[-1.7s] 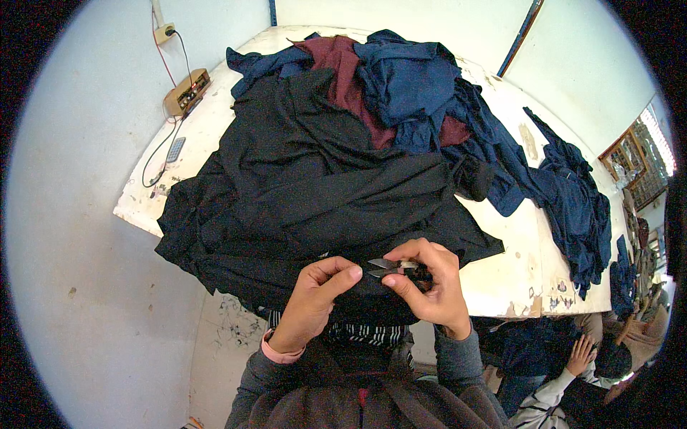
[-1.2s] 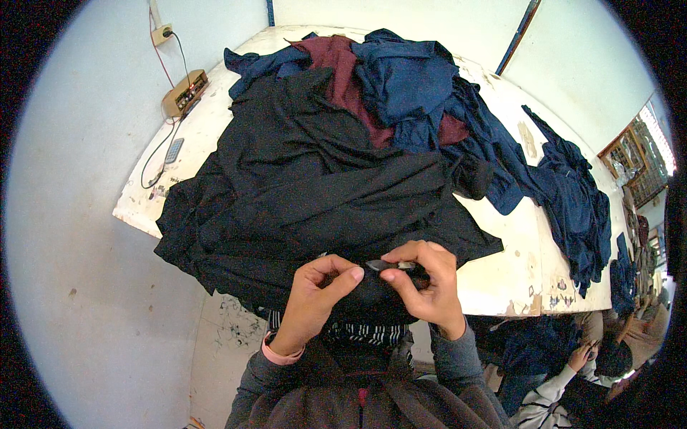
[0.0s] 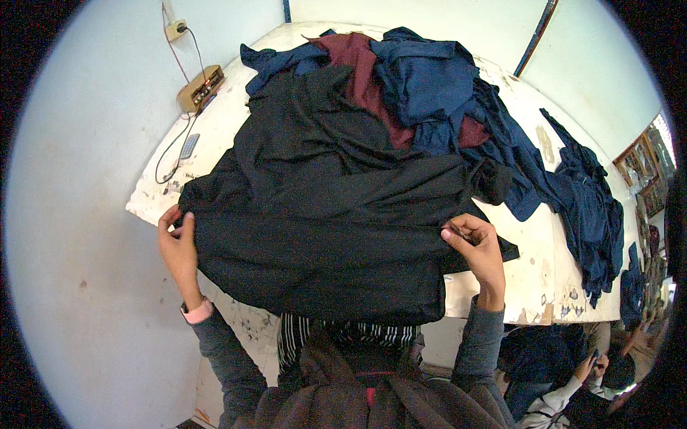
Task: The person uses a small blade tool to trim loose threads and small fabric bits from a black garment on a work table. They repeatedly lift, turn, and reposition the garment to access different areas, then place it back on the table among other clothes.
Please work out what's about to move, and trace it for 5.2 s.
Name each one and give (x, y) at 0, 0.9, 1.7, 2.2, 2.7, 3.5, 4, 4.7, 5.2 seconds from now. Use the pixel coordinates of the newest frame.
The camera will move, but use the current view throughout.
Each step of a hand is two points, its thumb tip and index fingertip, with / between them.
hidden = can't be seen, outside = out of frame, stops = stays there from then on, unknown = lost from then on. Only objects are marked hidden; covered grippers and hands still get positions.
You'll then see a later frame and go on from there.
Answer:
black shirt with white flower: (333, 236) (341, 228) (342, 228) (341, 228) (344, 229) (343, 227) (338, 225) (343, 233) (343, 235)
small black thread snips: (462, 232) (453, 244) (416, 265) (437, 271) (438, 241) (435, 248) (450, 242) (488, 246) (472, 244)
left hand: (189, 213)/(178, 208) (386, 273)/(376, 246) (388, 287)/(378, 258) (383, 281)/(355, 278) (391, 306)/(378, 269) (396, 298)/(374, 248) (385, 286)/(356, 244) (280, 258)/(254, 264) (290, 255)/(296, 240)
right hand: (441, 234)/(443, 233) (434, 247)/(450, 226) (416, 274)/(419, 260) (420, 274)/(422, 252) (429, 244)/(421, 232) (414, 241)/(418, 244) (415, 243)/(424, 225) (451, 245)/(450, 242) (440, 243)/(441, 243)

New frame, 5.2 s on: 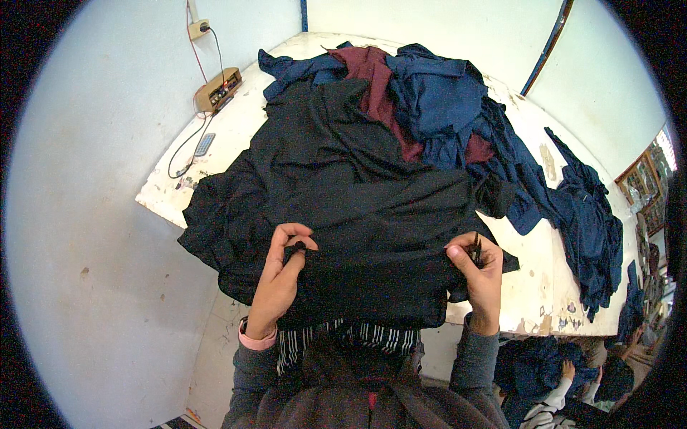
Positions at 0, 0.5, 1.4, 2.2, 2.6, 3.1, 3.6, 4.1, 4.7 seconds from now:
black shirt with white flower: (354, 238) (351, 236) (351, 229) (351, 231) (351, 231) (354, 231) (333, 235) (333, 236) (342, 243)
small black thread snips: (476, 251) (436, 262) (414, 275) (408, 277) (396, 275) (450, 267) (396, 280) (402, 266) (469, 235)
left hand: (301, 255)/(308, 241) (276, 228)/(268, 198) (385, 290)/(360, 281) (387, 289)/(352, 267) (389, 298)/(359, 271) (384, 286)/(352, 269) (219, 186)/(190, 205) (262, 218)/(253, 198) (321, 276)/(285, 274)
right hand: (445, 249)/(446, 250) (405, 263)/(407, 263) (405, 265)/(399, 258) (402, 282)/(406, 267) (399, 286)/(400, 270) (421, 274)/(443, 247) (376, 292)/(375, 279) (381, 273)/(381, 268) (453, 238)/(454, 237)

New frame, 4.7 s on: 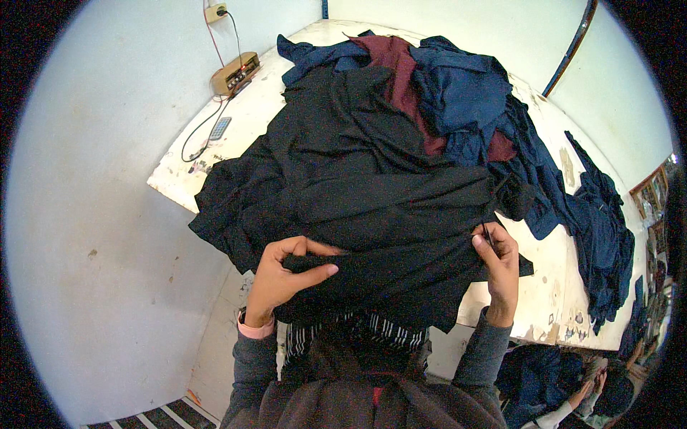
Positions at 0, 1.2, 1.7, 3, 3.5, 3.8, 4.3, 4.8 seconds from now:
black shirt with white flower: (360, 236) (356, 222) (359, 212) (339, 216) (336, 140) (350, 152) (369, 187) (373, 201)
small black thread snips: (488, 237) (414, 243) (425, 253) (469, 233) (511, 95) (490, 142) (472, 218) (470, 234)
left hand: (336, 269)/(299, 265) (377, 301)/(350, 280) (290, 176)/(257, 178) (168, 147)/(194, 143) outside (329, 73)/(324, 39) (335, 194)/(335, 165) (401, 210)/(394, 179)
right hand: (472, 239)/(473, 237) (421, 245)/(410, 232) (390, 264)/(401, 260) (443, 240)/(446, 239) (487, 88)/(484, 95) (472, 140)/(469, 148) (453, 214)/(450, 218) (444, 227)/(444, 228)

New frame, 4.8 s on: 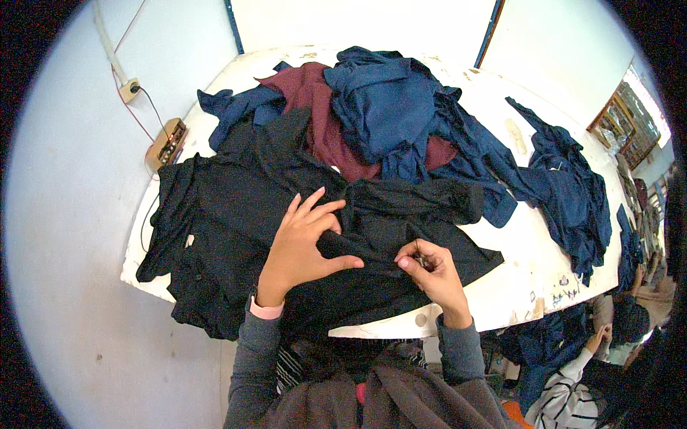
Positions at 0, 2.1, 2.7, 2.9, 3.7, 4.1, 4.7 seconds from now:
black shirt with white flower: (322, 257) (299, 233) (307, 233) (308, 233) (319, 245) (308, 246) (309, 246)
small black thread snips: (423, 261) (364, 251) (380, 235) (370, 231) (395, 242) (385, 256) (385, 253)
left hand: (351, 256)/(336, 231) (351, 267)/(339, 243) (351, 268)/(335, 239) (349, 272)/(332, 245) (308, 252)/(287, 239) (358, 275)/(354, 243) (366, 271)/(343, 252)
right hand: (396, 262)/(396, 261) (368, 244)/(371, 232) (358, 241)/(363, 222) (343, 238)/(346, 232) (376, 254)/(374, 233) (369, 264)/(366, 247) (373, 256)/(374, 247)

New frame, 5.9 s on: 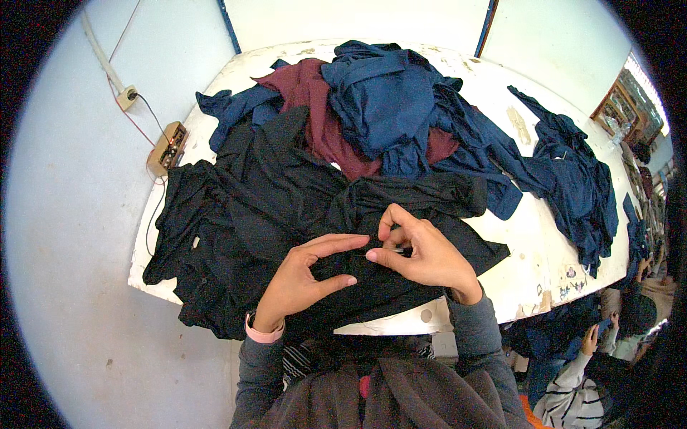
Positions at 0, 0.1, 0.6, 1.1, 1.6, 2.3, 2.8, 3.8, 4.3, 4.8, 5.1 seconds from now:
black shirt with white flower: (311, 236) (311, 236) (310, 234) (302, 238) (298, 252) (292, 256) (278, 256) (290, 257) stops
small black thread snips: (397, 249) (397, 249) (384, 254) (377, 253) (393, 258) (404, 252) (365, 269) (387, 274) (366, 274) (361, 276) (360, 276)
left hand: (356, 286)/(363, 241) (357, 287)/(364, 242) (357, 286)/(359, 231) (355, 286)/(351, 223) (337, 304)/(325, 242) (307, 302)/(293, 265) (317, 308)/(307, 275) (344, 299)/(322, 292) (342, 285)/(320, 280) (342, 289)/(319, 286) (343, 289)/(318, 286)
right hand: (369, 256)/(386, 236) (368, 257)/(386, 237) (364, 254)/(385, 235) (362, 250)/(382, 238) (369, 263)/(367, 248) (384, 246)/(386, 241) (348, 274)/(349, 267) (375, 274)/(361, 264) (357, 286)/(361, 267) (355, 283)/(350, 265) (358, 282)/(351, 264)

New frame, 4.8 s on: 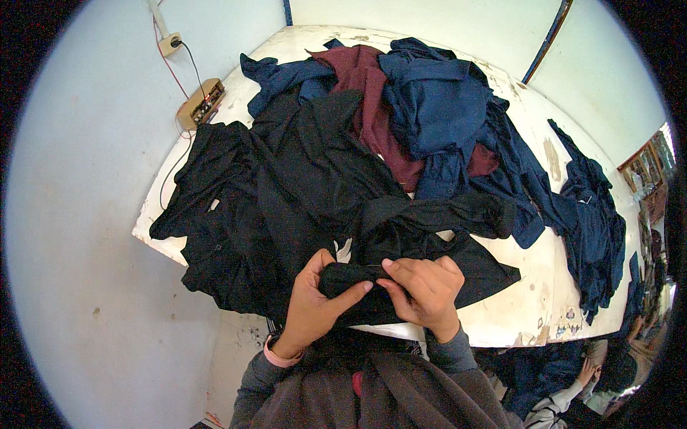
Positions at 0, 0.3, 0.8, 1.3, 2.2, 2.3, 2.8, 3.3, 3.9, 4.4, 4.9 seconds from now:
black shirt with white flower: (317, 236) (318, 236) (318, 235) (324, 232) (328, 222) (327, 224) (318, 228) (324, 235) (303, 237) (290, 233) (297, 230)
small black thread snips: (391, 275) (390, 274) (435, 278) (431, 262) (453, 173) (471, 197) (482, 241) (531, 284) (487, 299) (494, 295) (455, 283)
left hand: (368, 284)/(345, 277) (370, 284)/(344, 277) (365, 281)/(343, 266) (358, 278)/(338, 259) (254, 106)/(246, 64) (281, 144)/(259, 91) (270, 288)/(250, 264) (269, 226)/(260, 191) (229, 305)/(231, 299) (295, 294)/(307, 269) (300, 299)/(298, 271)
right hand: (381, 280)/(384, 261) (384, 280)/(385, 260) (407, 266)/(420, 252) (408, 255)/(409, 244) (434, 166)/(433, 165) (447, 184)/(444, 181) (481, 242)/(481, 224) (524, 286)/(531, 273) (463, 302)/(468, 295) (484, 297)/(484, 289) (438, 291)/(450, 265)

